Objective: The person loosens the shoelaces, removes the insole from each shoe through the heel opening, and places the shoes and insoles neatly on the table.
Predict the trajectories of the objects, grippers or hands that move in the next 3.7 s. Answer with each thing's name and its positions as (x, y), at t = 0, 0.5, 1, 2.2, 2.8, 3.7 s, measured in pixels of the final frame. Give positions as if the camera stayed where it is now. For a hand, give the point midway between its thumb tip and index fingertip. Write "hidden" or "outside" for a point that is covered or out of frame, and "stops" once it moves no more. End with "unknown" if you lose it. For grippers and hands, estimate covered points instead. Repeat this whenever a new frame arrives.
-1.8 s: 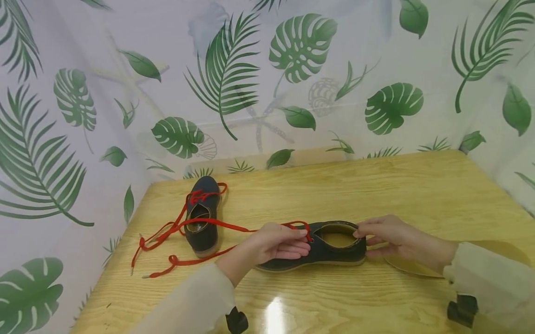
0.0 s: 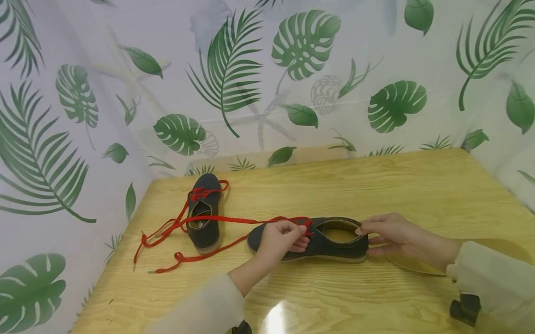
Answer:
red shoelace: (257, 222) (257, 219) (257, 219) (261, 218) (261, 210) (237, 197)
left hand: (313, 225) (310, 222) (314, 220) (309, 208) (286, 195) (235, 177)

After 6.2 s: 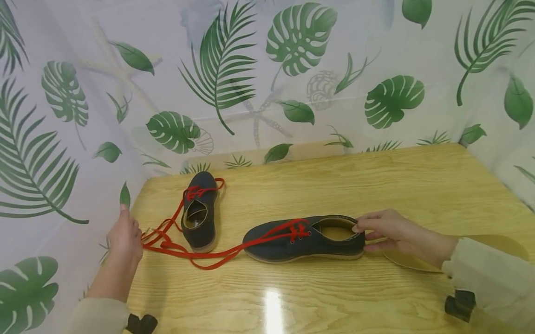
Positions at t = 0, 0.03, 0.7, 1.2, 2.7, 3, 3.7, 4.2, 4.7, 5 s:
right hand: (357, 218) (357, 218) (356, 220) (357, 219) (356, 218) (354, 218) (345, 200) (327, 214) (327, 220) (328, 221)

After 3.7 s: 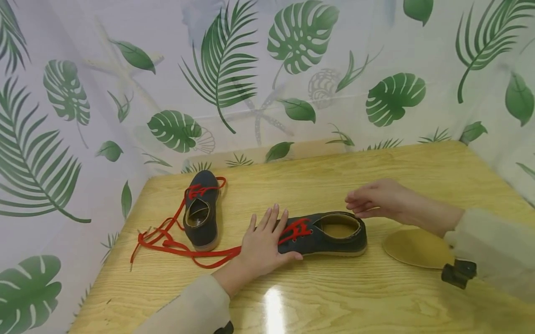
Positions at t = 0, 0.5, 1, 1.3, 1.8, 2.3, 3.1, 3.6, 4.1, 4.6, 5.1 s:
right hand: (347, 197) (329, 212) (329, 217) stops

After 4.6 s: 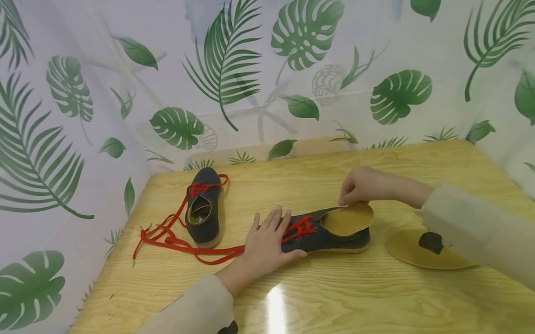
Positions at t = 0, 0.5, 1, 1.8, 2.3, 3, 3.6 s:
tan insole: (344, 221) (338, 223) (341, 223) (344, 221) (343, 221) (358, 214) (354, 216)
right hand: (343, 204) (342, 215) (360, 224) (372, 219) (365, 218) (390, 204) (377, 210)

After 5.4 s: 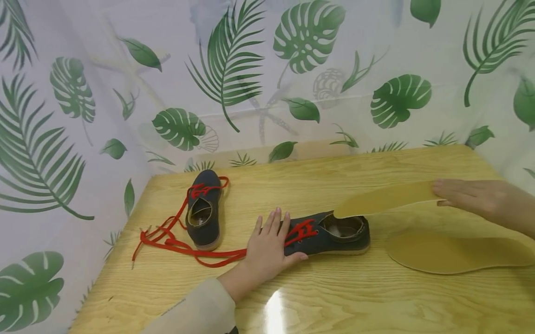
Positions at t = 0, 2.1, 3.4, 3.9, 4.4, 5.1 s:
navy shoe with red laces: (311, 235) (311, 235) (311, 235) (310, 236) (309, 239) (298, 237)
tan insole: (400, 196) (439, 215) (443, 214) stops
right hand: (442, 186) (450, 200) (368, 203) (343, 207) (341, 216) (330, 223)

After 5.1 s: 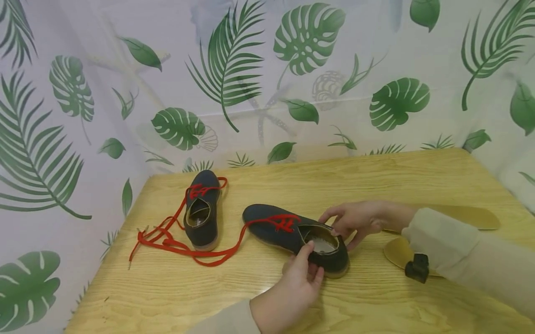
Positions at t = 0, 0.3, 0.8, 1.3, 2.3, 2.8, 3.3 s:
navy shoe with red laces: (296, 238) (296, 235) (292, 235) (284, 230) (260, 210) (253, 207) hidden
left hand: (309, 240) (309, 236) (293, 238) (283, 232) (257, 210) (251, 206) unknown
right hand: (328, 225) (326, 226) (319, 228) (310, 224) (283, 209) (275, 207) unknown

